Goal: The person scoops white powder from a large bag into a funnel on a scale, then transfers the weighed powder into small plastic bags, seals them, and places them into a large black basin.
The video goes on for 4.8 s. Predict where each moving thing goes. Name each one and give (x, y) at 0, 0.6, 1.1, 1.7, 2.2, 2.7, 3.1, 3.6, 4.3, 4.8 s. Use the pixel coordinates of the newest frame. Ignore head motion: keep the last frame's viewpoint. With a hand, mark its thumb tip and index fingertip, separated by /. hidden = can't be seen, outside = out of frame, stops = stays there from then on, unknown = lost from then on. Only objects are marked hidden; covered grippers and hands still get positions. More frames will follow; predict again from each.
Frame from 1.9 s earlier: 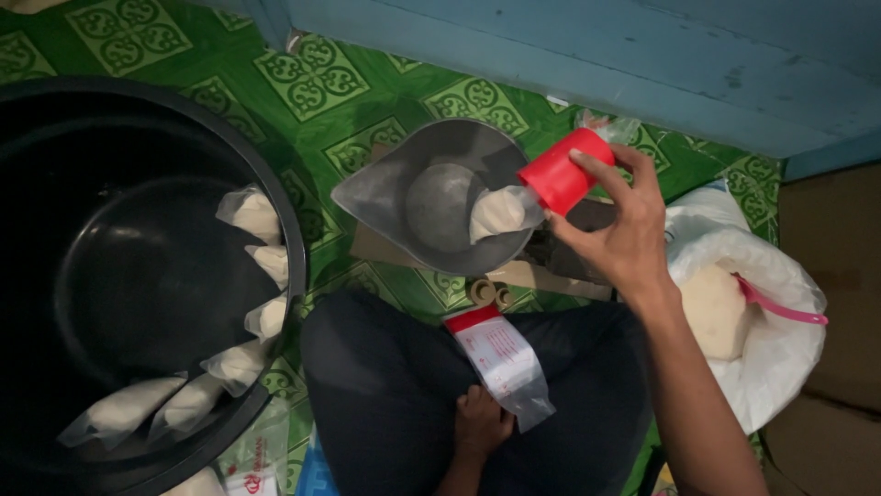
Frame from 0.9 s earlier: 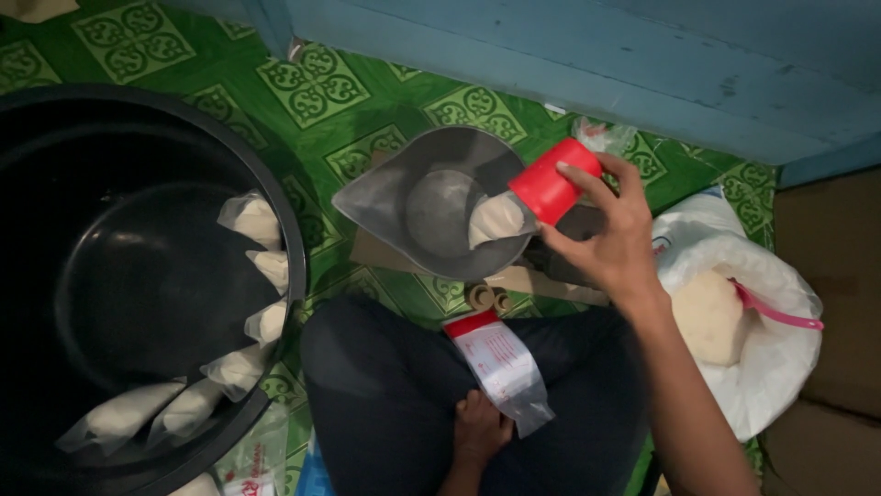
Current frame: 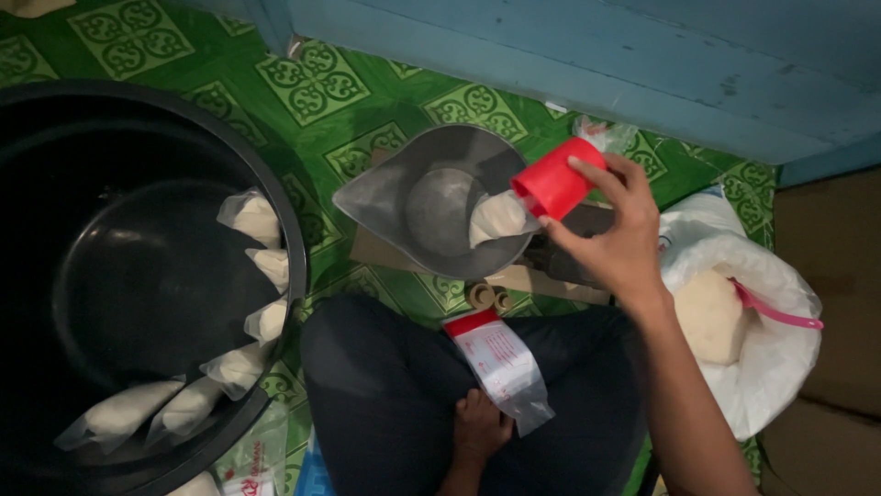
red plastic cup: (559, 179) (566, 180) (557, 182) (563, 179) (600, 196) (769, 296) (779, 326) (752, 325) (744, 330) (766, 330)
left hand: (510, 414)/(501, 401) (511, 415)/(500, 401) (509, 415)/(498, 403) (509, 415)/(504, 402) (505, 421)/(494, 399) (485, 430)/(465, 398) (484, 421)/(472, 402) (491, 431)/(456, 395) (487, 428)/(458, 391) (494, 425)/(469, 389)
right hand: (549, 216)/(577, 159) (556, 222)/(586, 162) (548, 226)/(570, 170) (556, 221)/(579, 167) (617, 211)/(636, 171) (780, 308)/(806, 292) (750, 340)/(795, 321) (731, 320)/(763, 321) (724, 332)/(758, 324) (774, 338)/(784, 328)

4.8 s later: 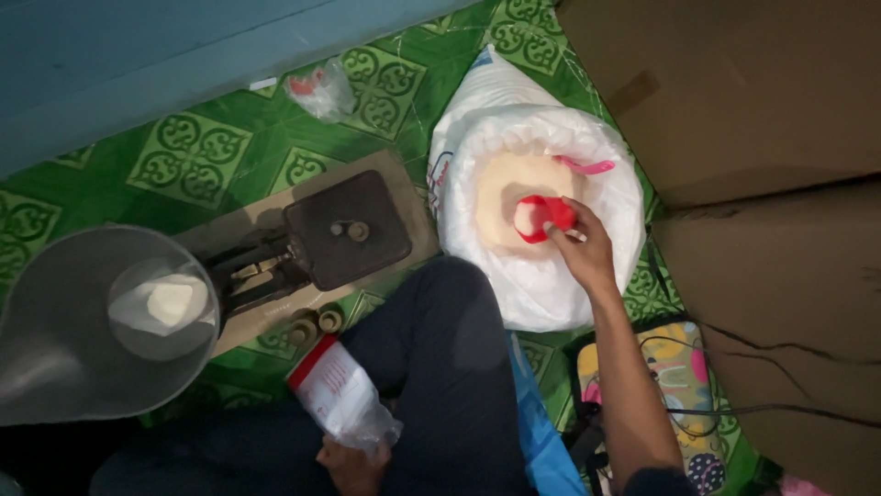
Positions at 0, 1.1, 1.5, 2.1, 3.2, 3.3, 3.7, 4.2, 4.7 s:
red plastic cup: (542, 216) (284, 255) (52, 329) (7, 345) (1, 349) (0, 349) outside outside (24, 345)
left hand: (381, 440)/(342, 422) (395, 429)/(373, 413) (388, 432)/(369, 413) (377, 439)/(363, 421) (373, 435)/(362, 427) (376, 436)/(366, 423) (370, 437)/(360, 427) (364, 442)/(353, 430) (374, 436)/(364, 427)
right hand: (548, 224)/(562, 200) (297, 267)/(302, 204) (82, 359)/(31, 276) (57, 380)/outside (56, 385)/outside (56, 387)/outside (49, 393)/outside (52, 392)/outside (56, 384)/(6, 307)

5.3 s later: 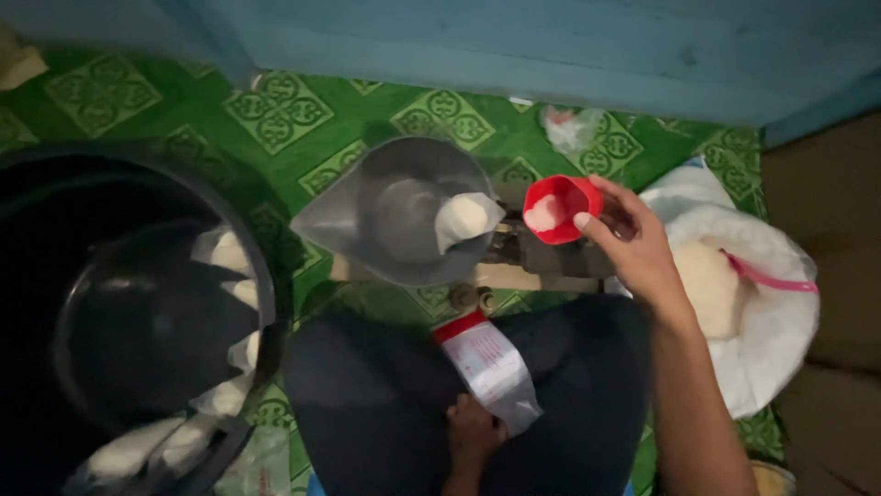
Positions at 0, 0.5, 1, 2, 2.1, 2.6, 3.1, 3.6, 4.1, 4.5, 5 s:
red plastic cup: (562, 208) (718, 251) (756, 296) (599, 273) (559, 275) (467, 318) (557, 298) (746, 289) (727, 287) (744, 289) (779, 276)
left hand: (501, 424)/(489, 401) (478, 426)/(465, 410) (477, 430)/(444, 397) (491, 424)/(477, 406) (496, 422)/(481, 404) (493, 422)/(484, 412) (489, 423)/(478, 413) (477, 426)/(461, 396) (478, 422)/(451, 392) (481, 421)/(453, 390) (482, 426)/(465, 390)
right hand: (579, 218)/(588, 181) (742, 262)/(747, 242) (733, 317)/(763, 288) (613, 285)/(635, 253) (574, 287)/(592, 251) (478, 330)/(492, 289) (572, 310)/(586, 277) (748, 294)/(783, 288) (720, 291)/(742, 277) (757, 297)/(763, 285) (797, 284)/(806, 265)

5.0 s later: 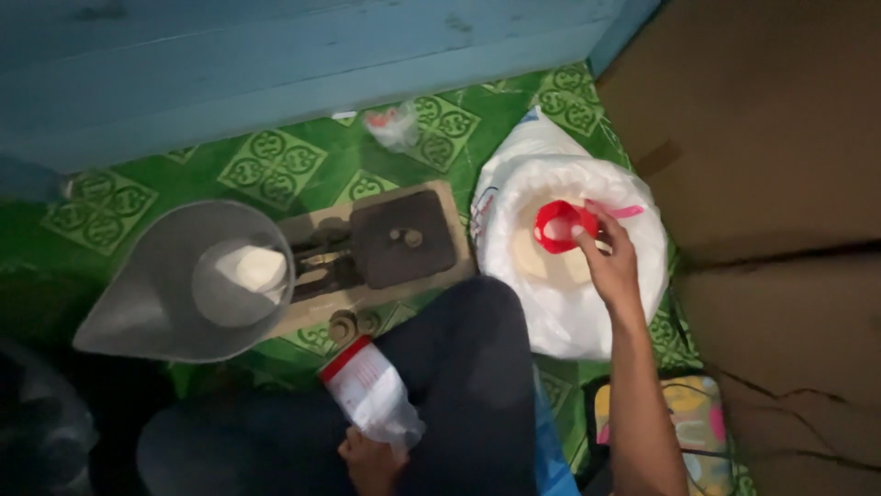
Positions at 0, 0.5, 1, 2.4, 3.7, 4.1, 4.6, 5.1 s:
red plastic cup: (564, 226) (398, 220) (178, 260) (169, 261) (170, 265) (212, 260) (294, 265) (499, 233)
left hand: (398, 448)/(373, 419) (403, 439)/(387, 432) (405, 433)/(394, 421) (390, 440)/(383, 427) (385, 442)/(379, 431) (391, 441)/(381, 430) (405, 438)/(394, 427) (407, 439)/(375, 429)
right hand: (577, 230)/(587, 206) (412, 220)/(420, 180) (194, 290)/(169, 227) (199, 302)/(155, 241) (189, 299)/(161, 236) (210, 270)/(221, 218) (304, 267)/(311, 229) (510, 240)/(528, 217)

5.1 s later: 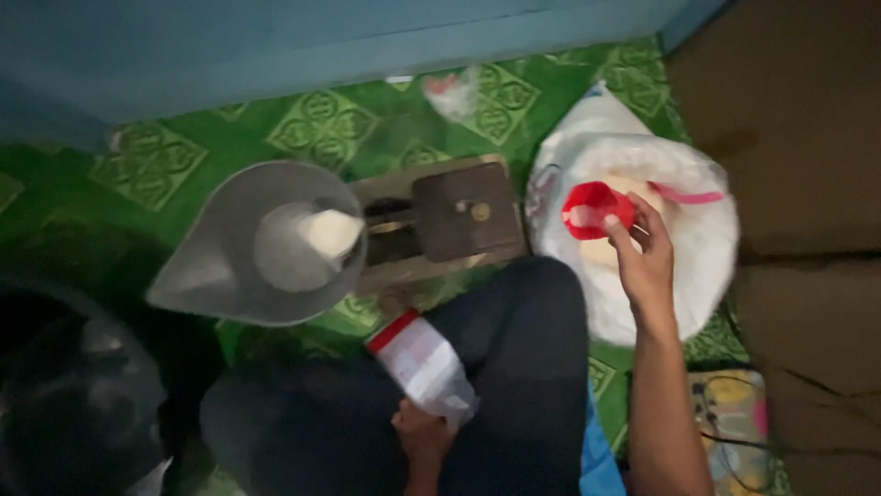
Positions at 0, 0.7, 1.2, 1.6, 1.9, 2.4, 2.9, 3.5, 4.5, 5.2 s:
red plastic cup: (596, 211) (668, 227) (625, 230) (496, 244) (460, 244) (470, 237) (643, 215) (624, 227) (609, 237) (609, 237)
left hand: (453, 412)/(420, 400) (447, 419)/(420, 395) (452, 420)/(423, 387) (453, 415)/(436, 401) (448, 415)/(435, 399) (453, 419)/(433, 397) (447, 412)/(426, 397) (441, 417)/(406, 399) (452, 411)/(440, 401) (459, 414)/(447, 389)
right hand: (611, 219)/(628, 196) (646, 242)/(686, 216) (648, 248)/(665, 241) (514, 263)/(523, 244) (476, 262)/(478, 244) (490, 253)/(486, 246) (650, 225)/(691, 221) (623, 231)/(649, 217) (475, 219)/(479, 200) (316, 219)/(315, 207)

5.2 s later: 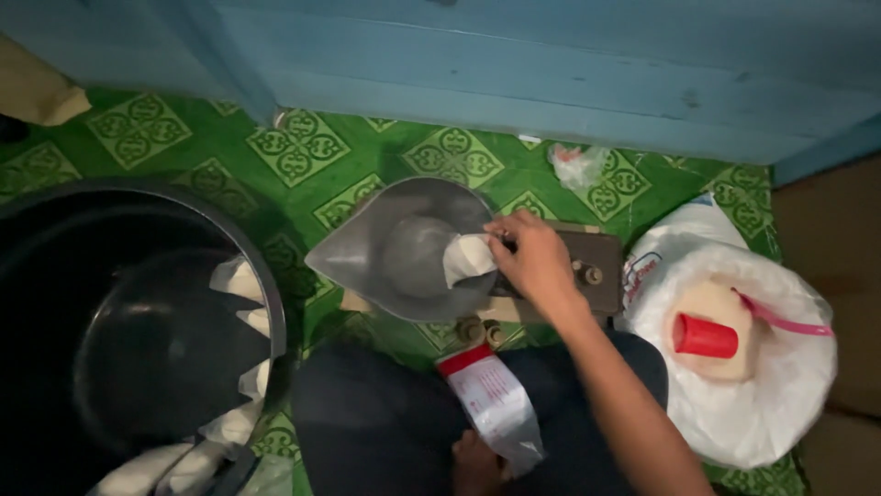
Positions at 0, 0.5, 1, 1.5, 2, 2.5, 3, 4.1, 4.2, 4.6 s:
small plastic bag of white powder: (469, 256) (469, 258) (469, 256) (460, 263) (417, 356) (358, 461) outside (140, 378) (138, 356) (191, 280)
left hand: (507, 465)/(498, 435) (508, 465)/(499, 436) (506, 460)/(500, 433) (508, 461)/(499, 440) (494, 485)/(488, 482) outside outside (27, 436)/(41, 429) (33, 391)/(49, 388) (133, 289)/(134, 285)
right hand: (491, 239)/(488, 228) (482, 233)/(477, 231) (484, 236)/(479, 231) (453, 256)/(455, 250) (389, 392)/(398, 381) outside outside (291, 488)/(274, 463) (287, 486)/(273, 458) (299, 461)/(299, 437)

